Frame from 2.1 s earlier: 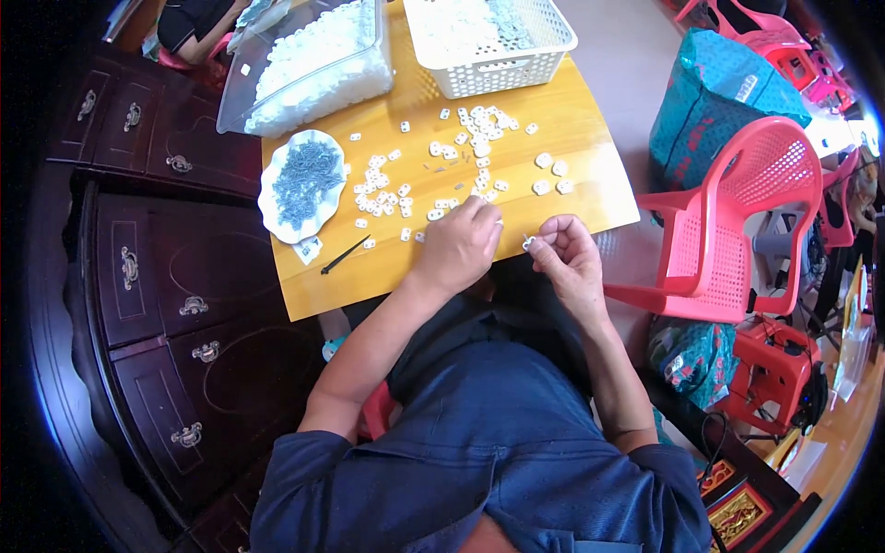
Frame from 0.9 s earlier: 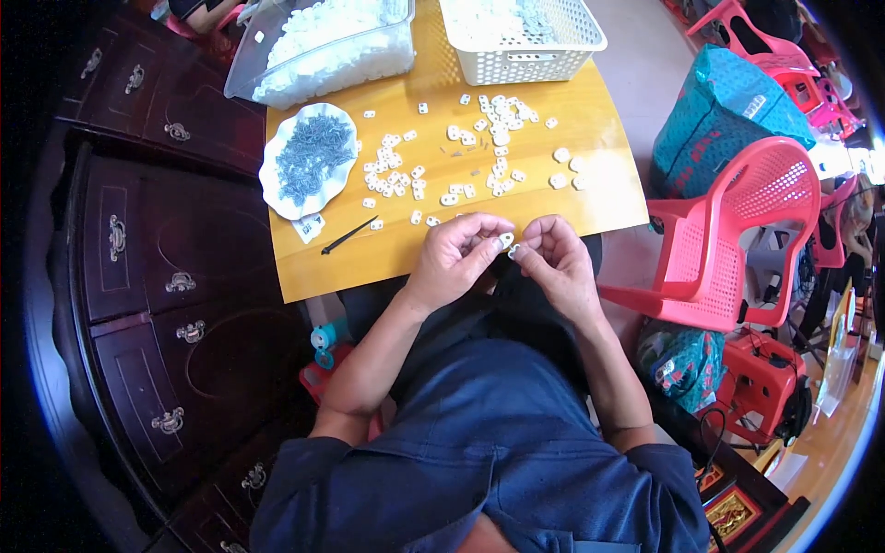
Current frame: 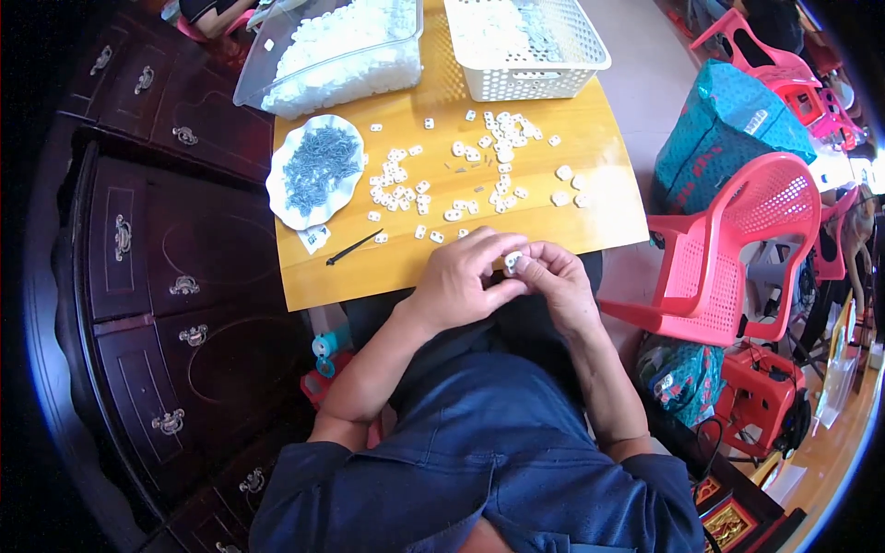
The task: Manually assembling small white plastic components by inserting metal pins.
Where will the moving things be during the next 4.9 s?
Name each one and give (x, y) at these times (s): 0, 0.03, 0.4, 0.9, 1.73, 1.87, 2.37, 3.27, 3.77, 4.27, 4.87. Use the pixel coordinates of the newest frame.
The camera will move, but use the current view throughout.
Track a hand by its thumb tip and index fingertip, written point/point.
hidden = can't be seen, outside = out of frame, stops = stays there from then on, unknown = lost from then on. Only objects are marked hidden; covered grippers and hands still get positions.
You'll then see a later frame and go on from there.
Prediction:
small white plastic insert: (513, 263) (513, 262) (511, 264) (514, 265) (513, 257) (513, 258) (512, 255) (561, 229) (583, 217) stops
white two-hole plastic cover: (512, 260) (512, 259) (511, 262) (513, 265) (513, 257) (513, 258) (512, 255) (561, 229) (583, 217) stops
left hand: (519, 276)/(522, 248) (521, 275)/(523, 246) (516, 273)/(519, 245) (522, 274)/(522, 251) (517, 265)/(520, 242) (515, 264)/(520, 245) (515, 261)/(519, 243) (509, 246)/(510, 222) (457, 166)/(457, 156) (473, 155)/(473, 156) (517, 241)/(519, 234)
right hand: (518, 261)/(512, 259) (519, 261)/(512, 259) (525, 256)/(514, 256) (527, 258)/(518, 262) (527, 253)/(520, 261) (526, 254)/(520, 262) (526, 253)/(519, 258) (572, 227)/(567, 233) (600, 209)/(604, 206) (576, 215)/(579, 214) (536, 236)/(519, 244)

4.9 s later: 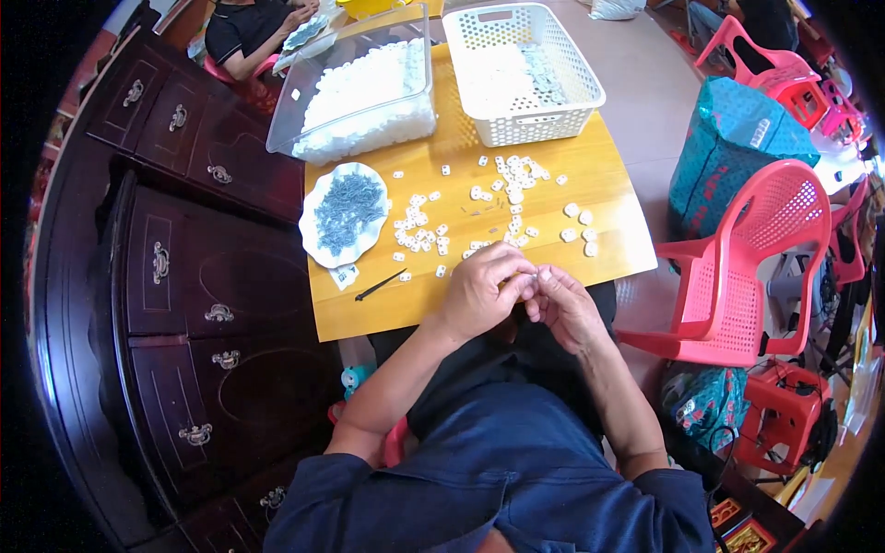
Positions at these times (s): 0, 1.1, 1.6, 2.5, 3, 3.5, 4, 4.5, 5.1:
small white plastic insert: (541, 274) (528, 290) (532, 288) hidden hidden hidden (520, 293) stops
left hand: (527, 276)/(528, 270) (461, 210)/(456, 212) (467, 210)/(462, 210) (515, 288)/(507, 282) (516, 304)/(517, 294) (510, 287)/(509, 282) stops
right hand: (545, 271)/(530, 279) (527, 291)/(527, 289) (529, 290)/(527, 287) (520, 293)/(510, 294) (524, 292)/(516, 299) (526, 289)/(518, 290) stops

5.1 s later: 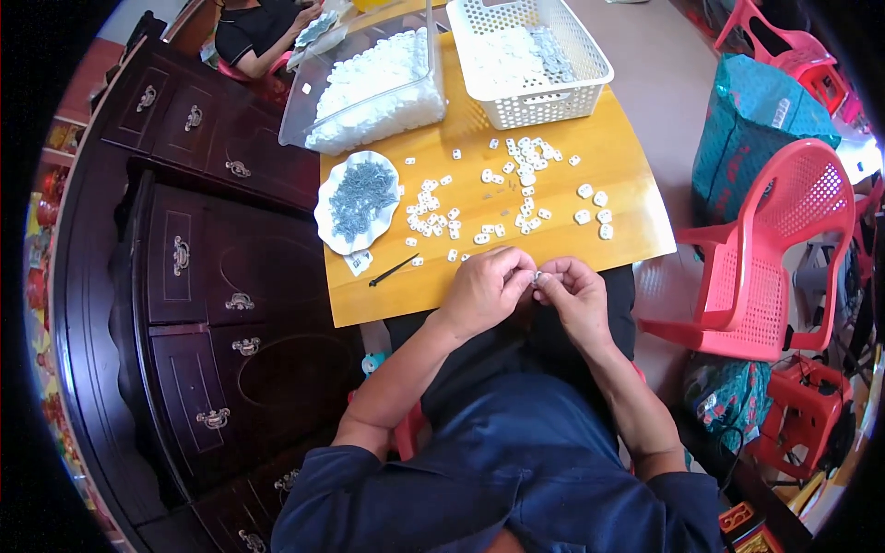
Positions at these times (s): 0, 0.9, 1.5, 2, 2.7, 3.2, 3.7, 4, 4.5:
small white plastic insert: (538, 278) (545, 271) (549, 270) (558, 269) (569, 260) (570, 260) (568, 257) (566, 263) (545, 266)
white two-hole plastic cover: (487, 176) (491, 175) (479, 197) (526, 264) hidden hidden (532, 263) (532, 269) (512, 250)
left hand: (530, 271)/(527, 268) (492, 174)/(489, 170) (484, 196)/(479, 189) (536, 268)/(536, 255) (578, 310)/(576, 299) (578, 317)/(577, 305) (536, 265)/(540, 255) (532, 265)/(539, 255) (515, 259)/(520, 240)
right hand: (542, 275)/(539, 272) (552, 270)/(552, 266) (554, 267)/(556, 265) (560, 266)/(560, 264) (575, 258)/(573, 256) (577, 258)/(572, 256) (576, 257)/(574, 254) (573, 260)/(571, 257) (552, 263)/(549, 260)

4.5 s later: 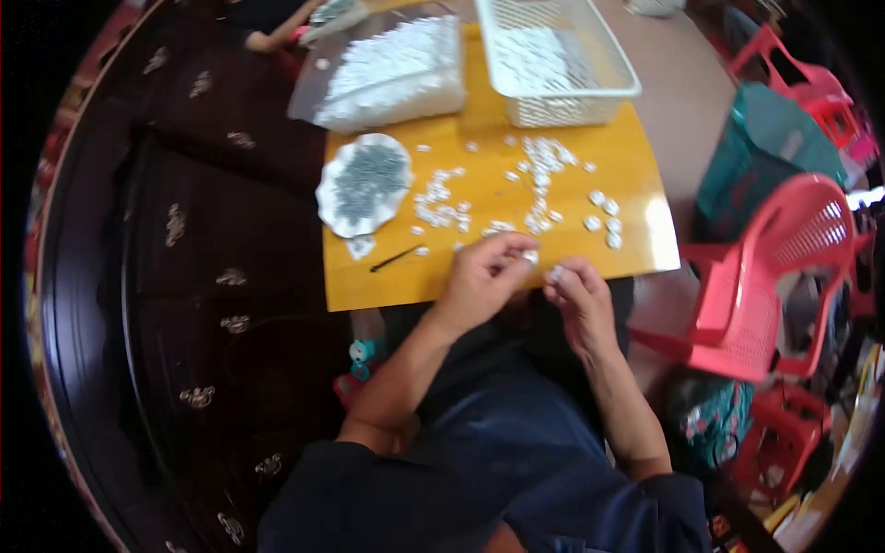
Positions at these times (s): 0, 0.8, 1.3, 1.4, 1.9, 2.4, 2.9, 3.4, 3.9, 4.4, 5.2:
small white plastic insert: (556, 274) (555, 279) (573, 270) (575, 270) (574, 274) (548, 286) stops
white two-hole plastic cover: (530, 256) (531, 276) (559, 308) (571, 320) (573, 327) (522, 271) (533, 284) (539, 286) (542, 285) stops
left hand: (529, 264)/(535, 246) (532, 281)/(534, 265) (559, 312)/(564, 304) (568, 322)/(574, 314) (571, 328)/(573, 320) (519, 272)/(525, 259) (526, 288)/(535, 274) (533, 291)/(540, 276) (543, 303)/(552, 275) (542, 297)/(549, 273) (547, 293)/(552, 276)
right hand: (564, 273)/(560, 268) (563, 279)/(561, 272) (579, 274)/(577, 267) (582, 273)/(580, 264) (578, 277)/(577, 269) (556, 285)/(554, 279) (550, 288)/(547, 283) (547, 290)/(545, 285) (548, 286)/(541, 283) (559, 280)/(545, 282) (558, 284)/(548, 288)

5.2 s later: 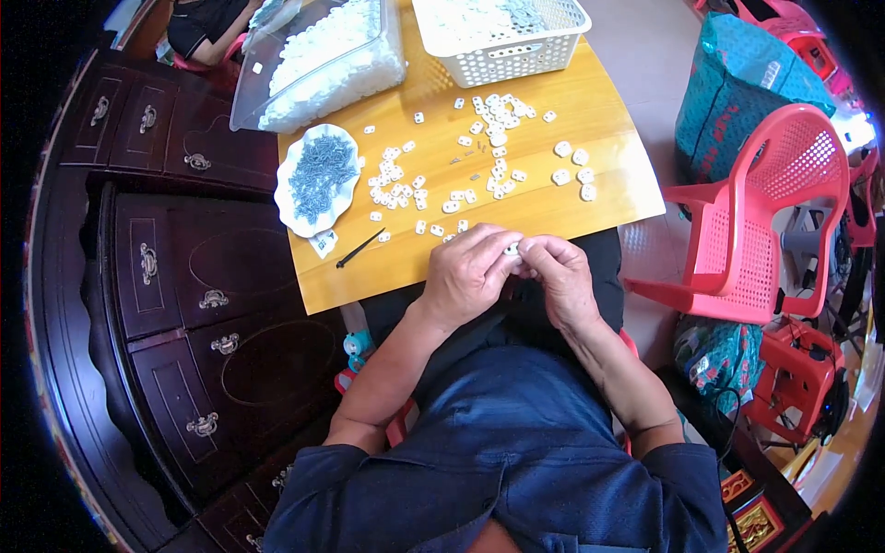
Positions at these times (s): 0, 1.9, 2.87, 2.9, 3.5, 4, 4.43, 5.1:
left hand: (514, 256)/(516, 236) (517, 199)/(517, 198) (475, 157)/(470, 161) (475, 156)/(470, 161) (477, 149)/(470, 153) (481, 147)/(480, 147) (474, 150)/(465, 151) (467, 188)/(459, 189)
right hand: (525, 243)/(516, 250) (538, 202)/(538, 199) (540, 198)/(548, 199) (542, 196)/(549, 197) (517, 141)/(519, 137) (493, 144)/(502, 144) (503, 136)/(511, 136) (479, 181)/(479, 196)

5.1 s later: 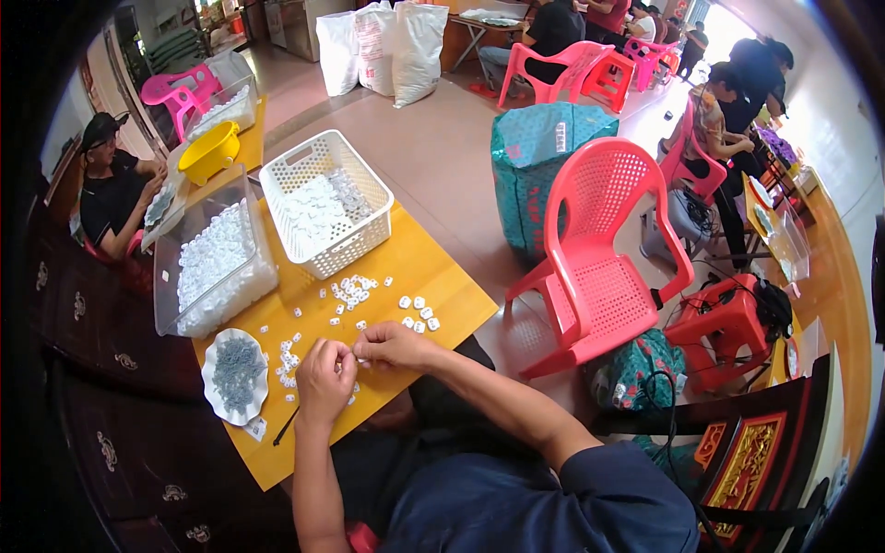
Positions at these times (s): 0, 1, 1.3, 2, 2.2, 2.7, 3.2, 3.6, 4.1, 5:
small white plastic insert: hidden hidden hidden (369, 344) (388, 357) (397, 381) (405, 365) (402, 377) (398, 381) (396, 386)
small metal pin: hidden hidden hidden hidden (339, 362) (379, 385) (370, 389) (373, 396) (375, 392) (389, 389)
left hand: (348, 355)/(343, 358) (346, 367)/(346, 369) (346, 363)/(344, 363) (336, 362)/(338, 363) (333, 361)/(336, 364) (374, 384)/(376, 388) (364, 395)/(369, 394) (364, 397)/(369, 399) (370, 390)/(374, 392) (383, 390)/(384, 390)
right hand: (355, 347)/(360, 359) (360, 363)/(361, 370) (373, 344)/(380, 342) (376, 352)/(378, 346) (389, 358)/(386, 354) (399, 379)/(398, 376) (405, 369)/(403, 364) (405, 376)/(403, 375) (401, 381)/(398, 378) (398, 384)/(395, 380)

